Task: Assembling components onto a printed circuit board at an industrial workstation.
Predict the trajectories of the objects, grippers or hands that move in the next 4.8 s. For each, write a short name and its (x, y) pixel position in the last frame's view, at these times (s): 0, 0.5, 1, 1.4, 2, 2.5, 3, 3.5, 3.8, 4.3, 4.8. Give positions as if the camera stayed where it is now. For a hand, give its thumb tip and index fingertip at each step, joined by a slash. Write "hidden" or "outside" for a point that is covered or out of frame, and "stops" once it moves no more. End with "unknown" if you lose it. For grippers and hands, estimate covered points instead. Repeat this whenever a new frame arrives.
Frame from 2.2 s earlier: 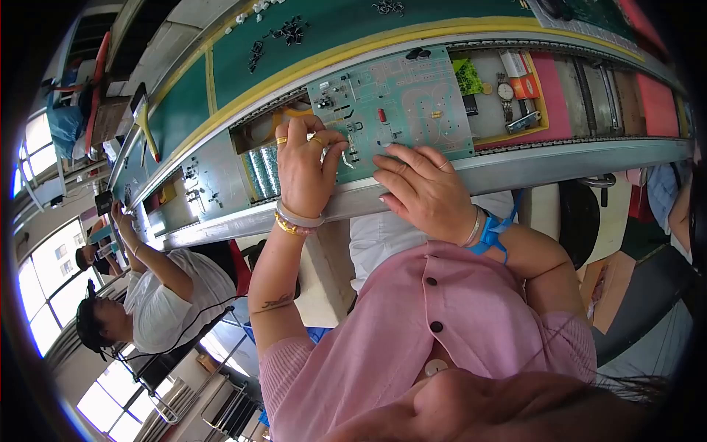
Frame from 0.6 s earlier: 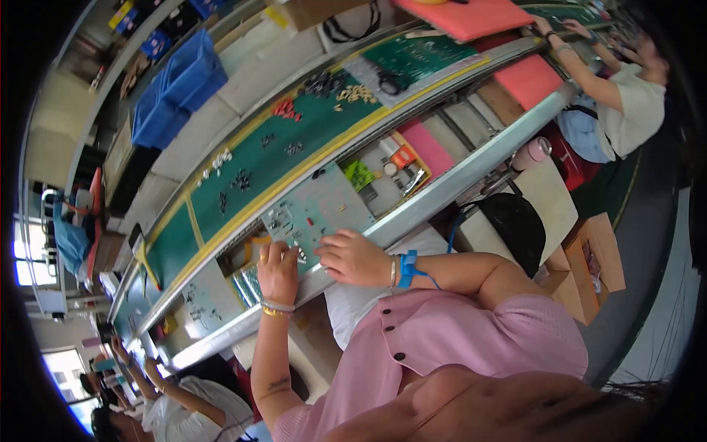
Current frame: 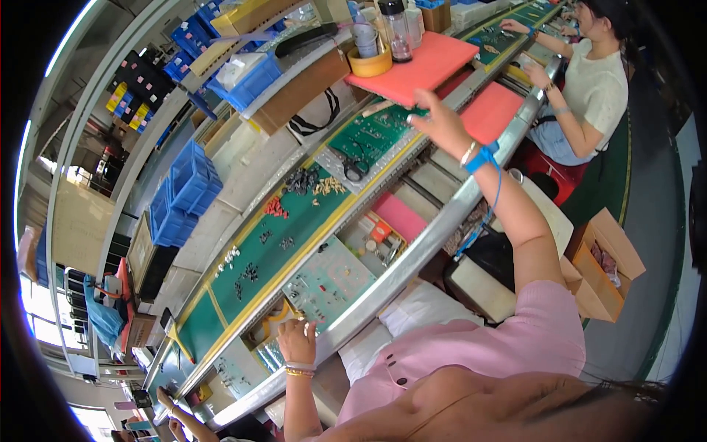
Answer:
clear glass bottle: (398, 33) (398, 38) (409, 36) (424, 245) (484, 377) (502, 430) outside outside outside outside outside
black bottle lid: (390, 6) (391, 10) outside (387, 241) (243, 354) (228, 338) (235, 320) (232, 325) (232, 324) (233, 326) (238, 321)
left hand: (315, 325)/(306, 324) (358, 304)/(350, 299) (300, 238)/(285, 210) (377, 278)/(408, 159) (247, 372)/(222, 273) (220, 348)/(216, 302) (232, 321)/(231, 299) (233, 324)/(234, 305) (232, 326)/(234, 311) (233, 326)/(236, 311) (235, 326)/(240, 310)
right hand: (409, 121)/(416, 94) (393, 45)/(415, 29) (401, 55)/(416, 30) (431, 266)/(408, 192) (443, 321)/(471, 266) (430, 308)/(522, 330) (420, 331)/(528, 411) (379, 364)/outside (346, 379)/outside (312, 381)/outside (316, 342)/outside

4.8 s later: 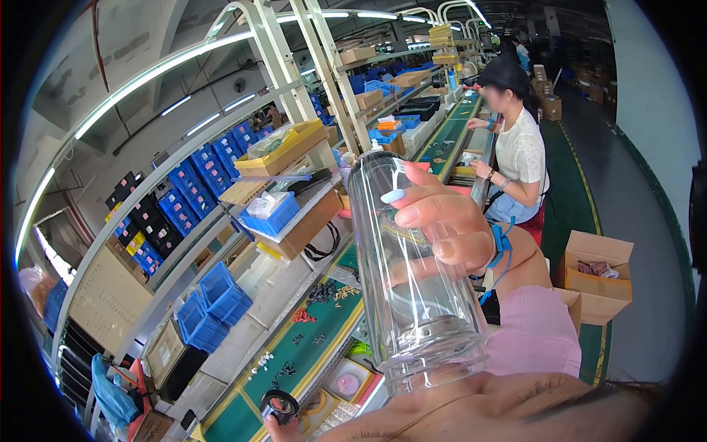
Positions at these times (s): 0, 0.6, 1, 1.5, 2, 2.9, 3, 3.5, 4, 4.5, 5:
green printed circuit board: (362, 329) (362, 329) (362, 329) (362, 329) (362, 329) (422, 264) (429, 249) (461, 154) stops
clear glass bottle: (414, 273) (412, 249) (388, 208) (371, 233) stops
black bottle lid: (279, 407) (300, 388) (325, 351) (326, 325) stops
pink thermos flask: (480, 254) (480, 254) (480, 254) (480, 254) (480, 254) (490, 241) (501, 227) (463, 266) (447, 268) (447, 274) (453, 266)
pink thermos cup lid: (482, 247) (482, 247) (482, 247) (482, 247) (482, 247) (500, 233) (516, 220) (456, 275) (435, 271) (443, 262) (395, 264)
left hand: (273, 417)/(276, 406) (293, 403)/(293, 386) (332, 370)/(309, 356) (338, 343)/(314, 331) (325, 347)/(300, 333) (412, 305)/(406, 307) (420, 288)/(414, 289) (470, 291)/(474, 234) (453, 290)/(447, 235) (439, 289)/(452, 253) (381, 272)/(384, 259)
right hand: (390, 276)/(421, 255) (414, 272)/(419, 222) (391, 237)/(390, 200) (372, 250)/(372, 223) (472, 216)/(470, 220) (487, 262)/(494, 243) (492, 254)/(498, 233) (467, 314)/(443, 285) (438, 312)/(422, 280) (441, 315)/(423, 286) (450, 299)/(442, 269)

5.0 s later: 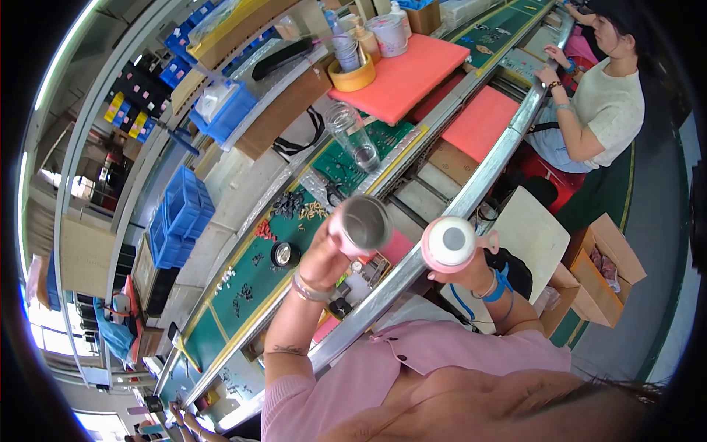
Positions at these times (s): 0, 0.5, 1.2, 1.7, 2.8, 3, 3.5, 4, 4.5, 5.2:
pink thermos flask: (449, 249) (461, 219) (406, 113) (383, 97) (390, 82) stops
pink thermos cup lid: (360, 225) (309, 171) (317, 160) stops
left hand: (333, 242)/(353, 203) (318, 174)/(306, 160) (316, 124)/(330, 103) (313, 110)/(332, 89) (317, 114)/(332, 94) stops
right hand: (431, 279)/(436, 230) (449, 250)/(459, 209) (420, 144)/(423, 101) (400, 115)/(392, 82) (412, 90)/(384, 58) (412, 91)/(385, 58) (412, 91)/(385, 59) (410, 92)/(383, 60) (408, 93)/(382, 61) (410, 82)/(381, 58)

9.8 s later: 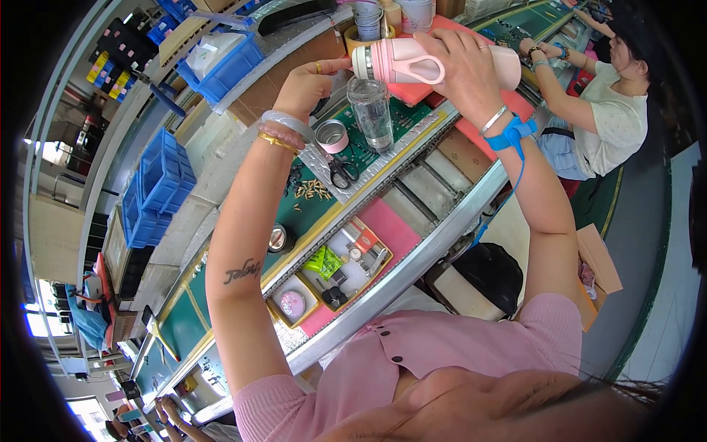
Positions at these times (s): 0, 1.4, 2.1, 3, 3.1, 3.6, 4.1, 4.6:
pink thermos flask: (436, 64) (442, 63) (434, 69) (503, 202) (507, 207) (516, 213) stops
left hand: (329, 91)/(350, 67) (337, 89)/(356, 67) (306, 87)/(309, 60) (349, 166)/(317, 134) (372, 140)/(327, 107) (387, 125)/(353, 114) (384, 123)/(348, 110) (386, 120)/(351, 108)
right hand: (439, 70)/(420, 36) (443, 65)/(423, 34) (432, 83)/(430, 42) (485, 225)/(499, 191) (488, 232)/(503, 196) (500, 235)/(515, 202) stops

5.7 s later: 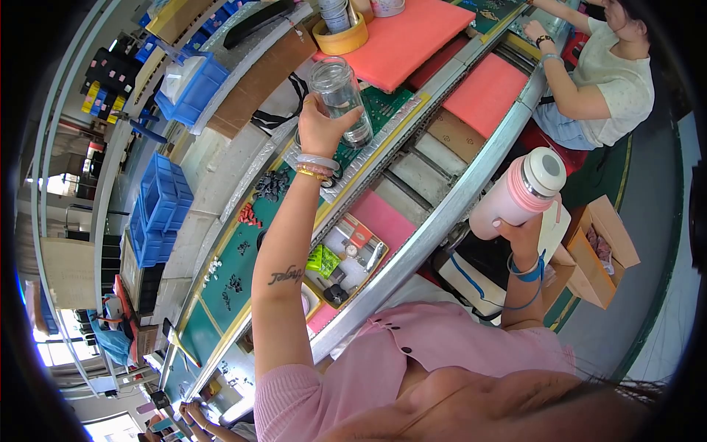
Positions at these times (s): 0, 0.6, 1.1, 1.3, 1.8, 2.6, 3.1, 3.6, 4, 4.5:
pink thermos flask: hidden (512, 197) (508, 197) (506, 198) (498, 206) (445, 221) (451, 257) (554, 189) (524, 176) (520, 171)
pink thermos cup lid: (299, 136) (299, 136) (299, 136) (299, 136) (310, 135) (400, 243) (426, 272) (590, 171) (547, 164) (539, 159)
left hand: (361, 112)/(327, 106) (360, 111)/(328, 104) (355, 115)/(320, 102) (336, 145)/(287, 117) (331, 140)/(295, 127) (415, 255)/(389, 198) (415, 300)/(419, 231) (370, 289)/(373, 247) (369, 295)/(369, 267) (316, 254)/(288, 230)

